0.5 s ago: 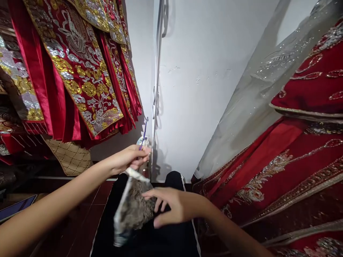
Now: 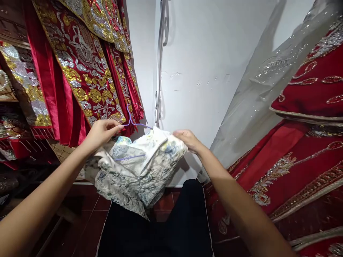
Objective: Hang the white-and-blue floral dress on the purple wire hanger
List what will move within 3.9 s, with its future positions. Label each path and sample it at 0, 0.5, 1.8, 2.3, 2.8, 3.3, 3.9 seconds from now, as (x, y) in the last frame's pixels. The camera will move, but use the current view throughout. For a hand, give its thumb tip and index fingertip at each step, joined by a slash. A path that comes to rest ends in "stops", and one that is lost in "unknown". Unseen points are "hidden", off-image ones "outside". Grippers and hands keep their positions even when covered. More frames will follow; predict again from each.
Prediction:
white-and-blue floral dress: (138, 171) (156, 158) (160, 151) (151, 153) (156, 151) (165, 159) (156, 157)
purple wire hanger: (131, 126) (155, 108) stops
left hand: (125, 130)/(123, 134) (154, 155)/(154, 147) (157, 121)/(150, 115) (158, 131)/(160, 122) (158, 136)/(156, 120) (148, 134)/(140, 123) (123, 126)/(123, 126)
right hand: (172, 136)/(170, 142) (194, 118)/(191, 125) (162, 184)/(162, 187) (165, 133)/(164, 124) (165, 118)/(163, 120) (205, 122)/(207, 126) (192, 139)/(193, 140)

